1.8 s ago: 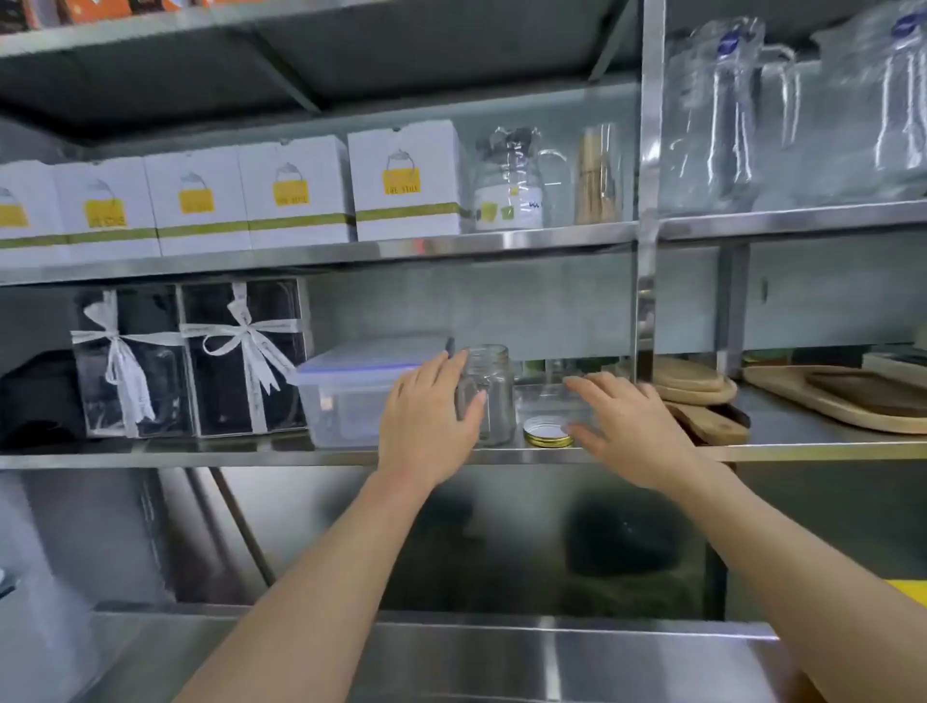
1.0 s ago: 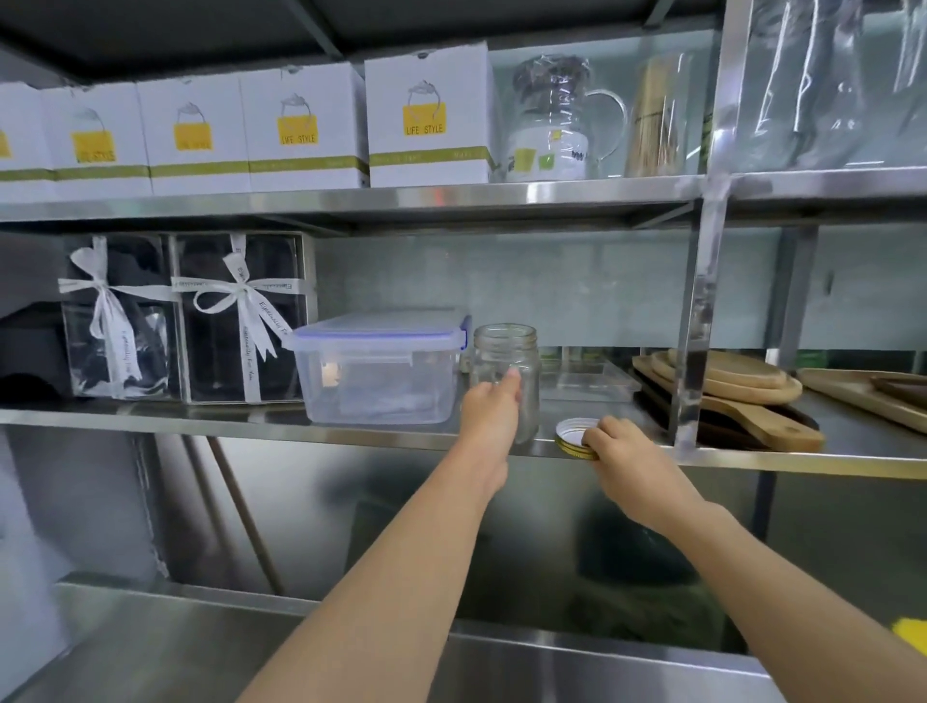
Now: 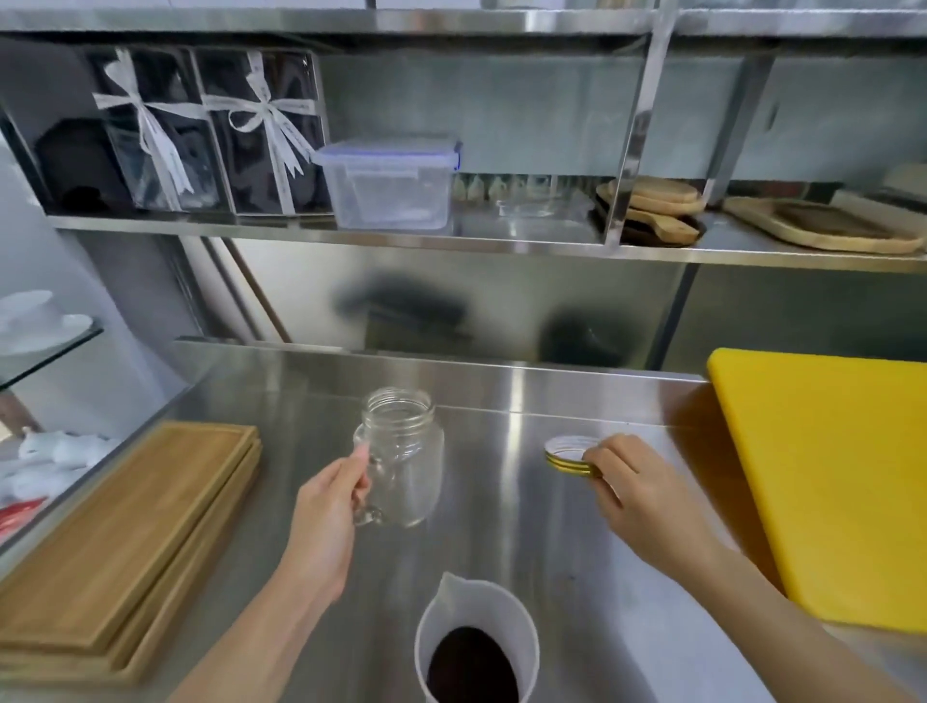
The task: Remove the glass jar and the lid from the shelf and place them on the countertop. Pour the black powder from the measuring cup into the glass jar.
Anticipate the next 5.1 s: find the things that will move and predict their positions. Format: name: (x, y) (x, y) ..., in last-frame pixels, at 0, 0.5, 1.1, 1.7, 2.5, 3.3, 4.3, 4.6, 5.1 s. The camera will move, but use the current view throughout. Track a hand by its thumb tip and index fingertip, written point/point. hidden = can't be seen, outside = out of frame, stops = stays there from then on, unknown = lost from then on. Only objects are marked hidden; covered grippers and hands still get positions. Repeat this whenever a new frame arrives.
glass jar with handle: (401, 459) (380, 600) (369, 656) (369, 661) (368, 667) (383, 699) stops
gold metal jar lid: (574, 455) (582, 614) (578, 667) (585, 679) stops
translucent plastic measuring cup: (477, 648) (477, 648) (477, 648) (477, 648) (523, 667) (531, 595) (452, 524) (438, 530) (433, 537)
left hand: (364, 446)/(358, 488) (344, 601)/(335, 667) (334, 664)/outside (331, 672)/outside (336, 677)/outside (328, 698)/outside outside (335, 693)/outside outside
right hand: (596, 475)/(592, 466) (609, 630)/(600, 631) outside outside (556, 688)/outside (540, 598)/(542, 598) (396, 531)/(405, 530) (367, 554)/(382, 539) (354, 573)/(371, 553)

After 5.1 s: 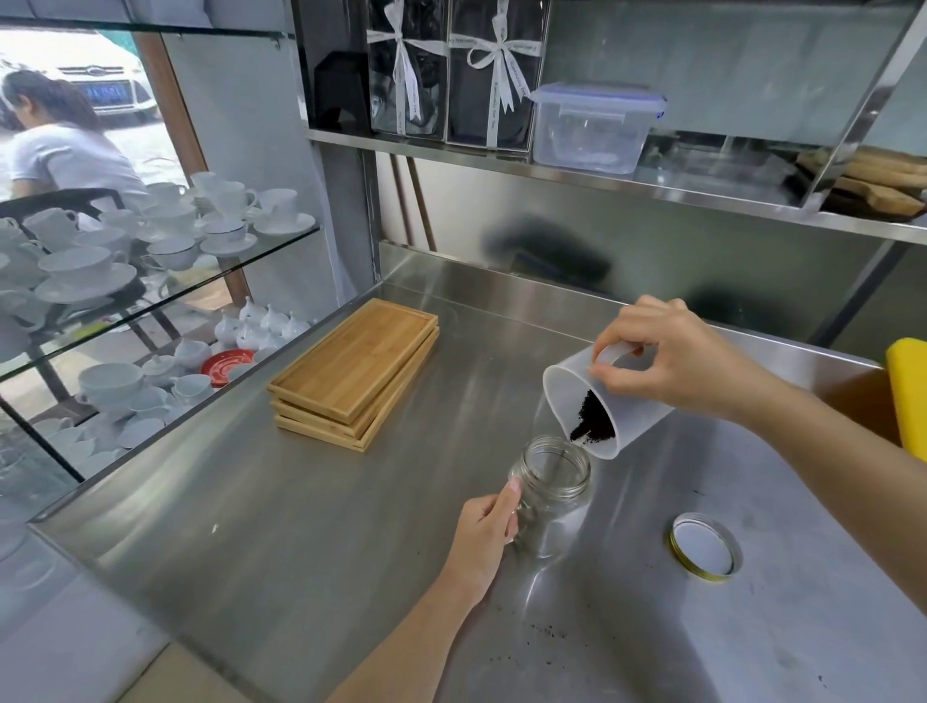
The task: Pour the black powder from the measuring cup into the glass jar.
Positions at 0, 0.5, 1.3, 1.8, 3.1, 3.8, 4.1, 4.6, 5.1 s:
translucent plastic measuring cup: (605, 400) (594, 408) (585, 403) (576, 400) (574, 411) (572, 408) stops
right hand: (590, 370)/(594, 368) (574, 385)/(577, 384) (565, 386)/(570, 383) (558, 391)/(567, 385) (553, 407)/(562, 401) stops

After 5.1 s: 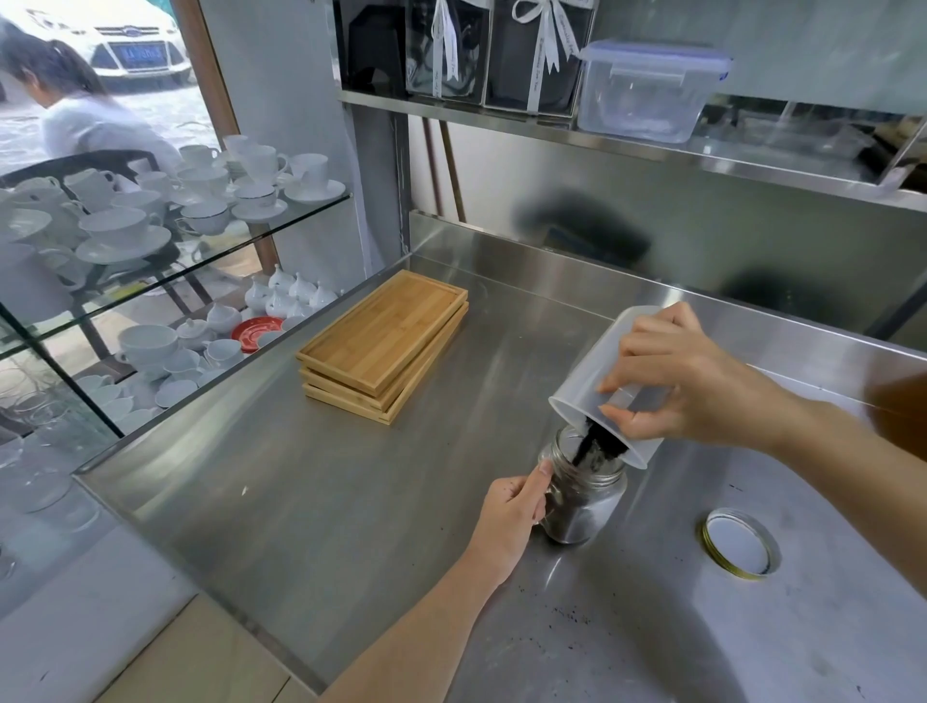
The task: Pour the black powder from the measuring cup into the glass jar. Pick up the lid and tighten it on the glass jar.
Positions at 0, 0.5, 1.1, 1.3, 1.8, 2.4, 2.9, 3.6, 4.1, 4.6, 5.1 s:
translucent plastic measuring cup: (613, 387) (614, 387) (613, 376) (615, 376) (606, 377) (603, 384) (601, 381) (607, 389) (657, 381) (662, 438) (662, 433)
left hand: (545, 464)/(521, 511) (545, 464)/(521, 510) (546, 464)/(522, 510) (546, 465)/(524, 511) (547, 463)/(524, 513) (547, 464)/(522, 508) (547, 464)/(519, 508) (548, 462)/(521, 511) (547, 465)/(532, 510) (537, 439)/(548, 440) (550, 461)/(572, 467)
right hand: (594, 396)/(603, 388) (598, 398)/(606, 390) (599, 395)/(608, 387) (602, 394)/(611, 386) (589, 399)/(602, 395) (587, 412)/(604, 410) (588, 416)/(603, 415) (594, 425)/(604, 419) (699, 357)/(690, 355) (720, 424)/(713, 446) (702, 445)/(728, 438)

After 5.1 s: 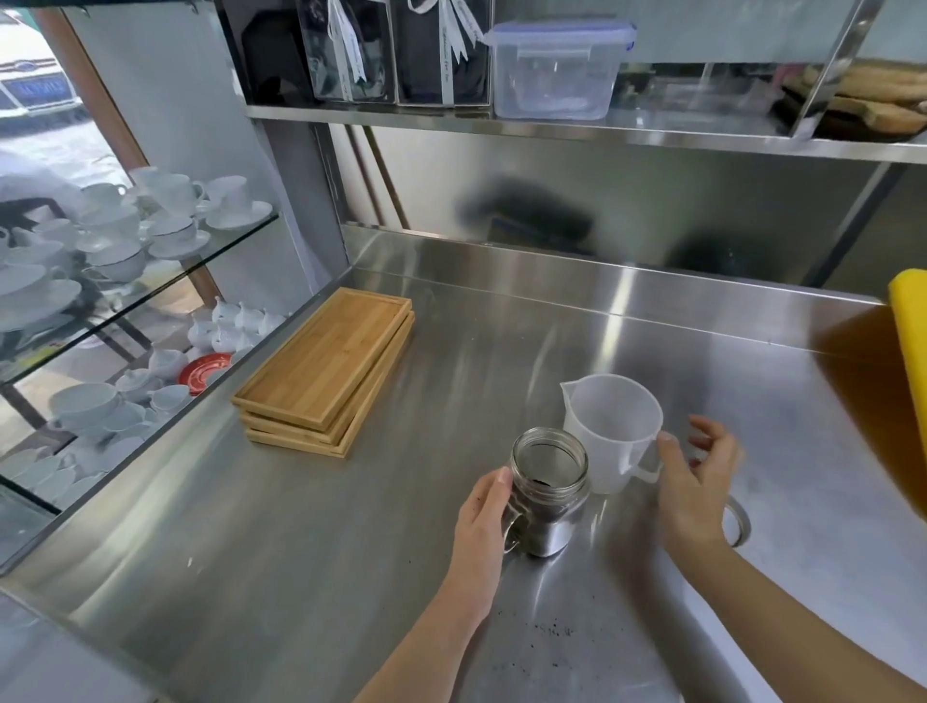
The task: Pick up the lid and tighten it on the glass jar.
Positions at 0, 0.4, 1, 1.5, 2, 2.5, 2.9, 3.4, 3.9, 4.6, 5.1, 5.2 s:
glass jar with handle: (549, 493) (560, 497) (570, 503) (571, 508) (579, 499) (539, 514) (525, 495) (553, 519) (554, 528) (551, 535) stops
gold metal jar lid: (731, 522) (731, 522) (731, 522) (731, 522) (731, 522) (731, 522) (731, 522) (731, 522) (731, 522) (704, 513) (692, 519) (687, 520)
left hand: (510, 473)/(533, 474) (524, 487)/(541, 484) (526, 484)/(540, 481) (535, 461)/(567, 476) (524, 444)/(528, 416) (505, 469)/(545, 477) (514, 475)/(560, 467) (511, 475)/(563, 489) (508, 484)/(558, 494) (502, 468)/(538, 490) (508, 474)/(548, 491) (508, 475)/(545, 490)
right hand: (658, 429)/(683, 417) (563, 544)/(581, 450) (569, 555)/(565, 452) (547, 571)/(565, 459) (543, 561)/(568, 457) (529, 562)/(539, 455) (577, 447)/(544, 432) (586, 472)/(539, 477) (583, 481)/(543, 487) (688, 479)/(689, 476) (678, 539)/(690, 477) (665, 534)/(683, 474)

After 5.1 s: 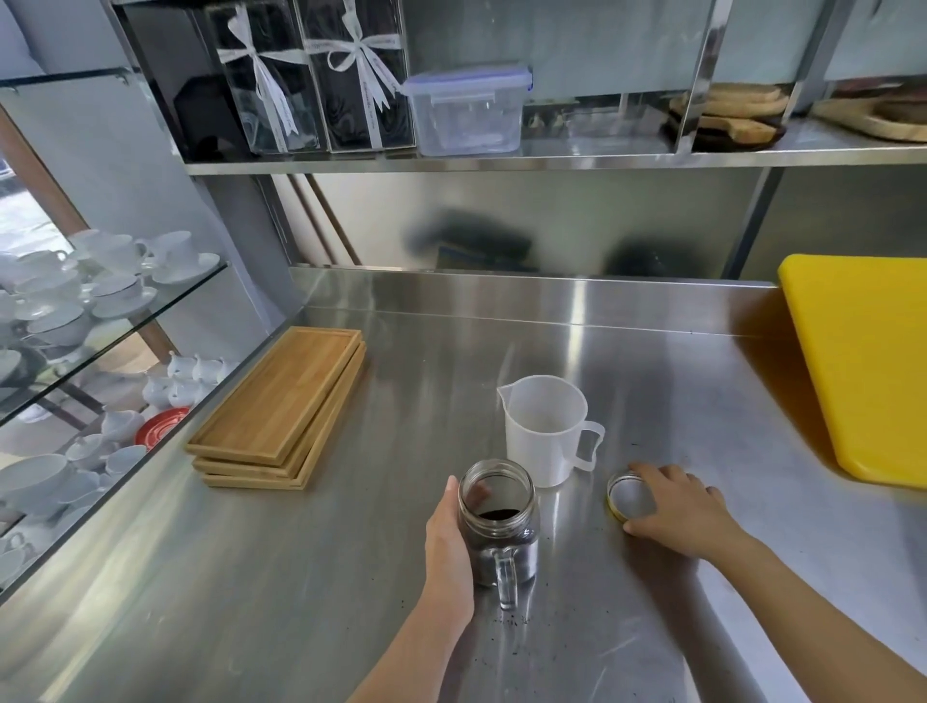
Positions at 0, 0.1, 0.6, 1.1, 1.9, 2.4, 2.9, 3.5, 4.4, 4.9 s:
glass jar with handle: (500, 523) (500, 523) (500, 523) (500, 523) (500, 523) (500, 523) (500, 523) (497, 541) stops
gold metal jar lid: (633, 499) (628, 500) (614, 518) (559, 452) (495, 483) (494, 493) (493, 494) (493, 494) (493, 492) (493, 501)
left hand: (456, 479)/(497, 490) (457, 480)/(494, 490) (460, 476)/(486, 486) (458, 476)/(482, 481) (458, 484)/(487, 488) (460, 487)/(488, 494) (460, 490)/(486, 500) (523, 540)/(484, 477) (536, 536)/(491, 473) (536, 534)/(489, 471)
right hand: (620, 518)/(626, 460) (608, 515)/(620, 458) (598, 526)/(572, 485) (543, 480)/(583, 448) (492, 521)/(483, 460) (489, 533)/(466, 469) (504, 526)/(449, 471) (506, 527)/(445, 469) (479, 534)/(469, 460) (514, 515)/(445, 503)

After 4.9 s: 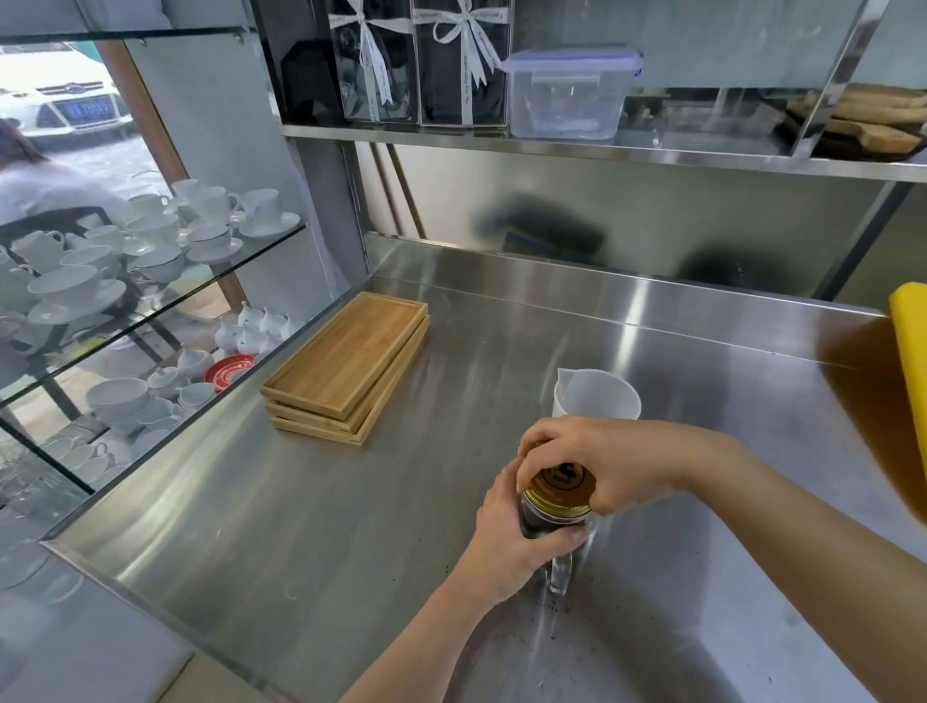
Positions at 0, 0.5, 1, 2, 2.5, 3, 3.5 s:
left hand: (593, 527)/(548, 457) (594, 528)/(549, 458) (595, 531)/(550, 458) (595, 535)/(552, 461) (577, 550)/(557, 478) (590, 543)/(556, 477) (570, 519)/(546, 422)
right hand: (576, 503)/(509, 480) (564, 510)/(506, 452) (525, 495)/(529, 427) (548, 509)/(516, 441) (538, 522)/(514, 463) (525, 503)/(526, 458) (540, 469)/(533, 394)

